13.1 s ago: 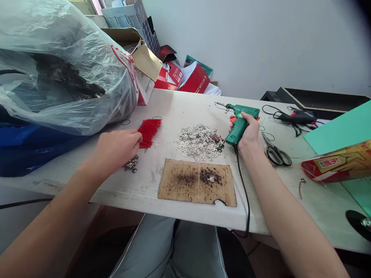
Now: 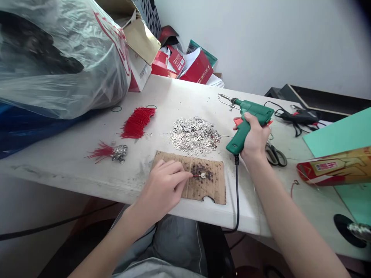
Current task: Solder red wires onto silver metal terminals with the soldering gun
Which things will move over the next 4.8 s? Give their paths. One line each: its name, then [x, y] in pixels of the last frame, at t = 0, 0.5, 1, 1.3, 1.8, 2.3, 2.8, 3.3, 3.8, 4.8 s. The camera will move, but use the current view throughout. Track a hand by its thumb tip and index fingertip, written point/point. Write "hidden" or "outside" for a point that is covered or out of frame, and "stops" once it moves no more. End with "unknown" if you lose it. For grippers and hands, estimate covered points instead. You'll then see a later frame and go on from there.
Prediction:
green soldering gun: [248, 118] [253, 121] [240, 123] [242, 123] [245, 122] [245, 122] [245, 122] [243, 120] [243, 121] [239, 121]
silver metal terminal: [202, 175] [188, 174] hidden hidden hidden hidden hidden hidden hidden hidden
short red wire: [195, 175] [177, 175] [92, 154] hidden hidden hidden hidden hidden hidden hidden
left hand: [185, 175]/[194, 179] [165, 175]/[172, 175] [88, 155]/[93, 149] [94, 144]/[106, 140] [125, 131]/[129, 138] [126, 129]/[126, 135] [180, 164]/[178, 167] [190, 138]/[179, 142] [194, 141]/[193, 139] [197, 147]/[197, 146]
right hand: [248, 113]/[246, 117] [247, 116]/[249, 117] [233, 119]/[238, 118] [235, 121]/[239, 119] [236, 119]/[239, 120] [238, 117]/[239, 120] [239, 116]/[238, 119] [239, 116]/[237, 120] [237, 115]/[235, 120] [234, 116]/[233, 121]

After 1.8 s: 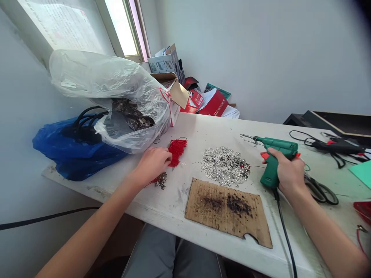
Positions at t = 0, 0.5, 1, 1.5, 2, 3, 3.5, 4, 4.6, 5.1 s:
silver metal terminal: hidden hidden hidden hidden hidden hidden hidden [233, 180] [245, 201] hidden
left hand: [168, 160]/[170, 165] [169, 157]/[168, 163] [218, 191]/[216, 195] [225, 167]/[216, 171] [227, 169]/[224, 167] [229, 175]/[229, 174] [229, 172]/[228, 175] [241, 184]/[240, 188] [244, 199]/[244, 201] [245, 196]/[255, 193]

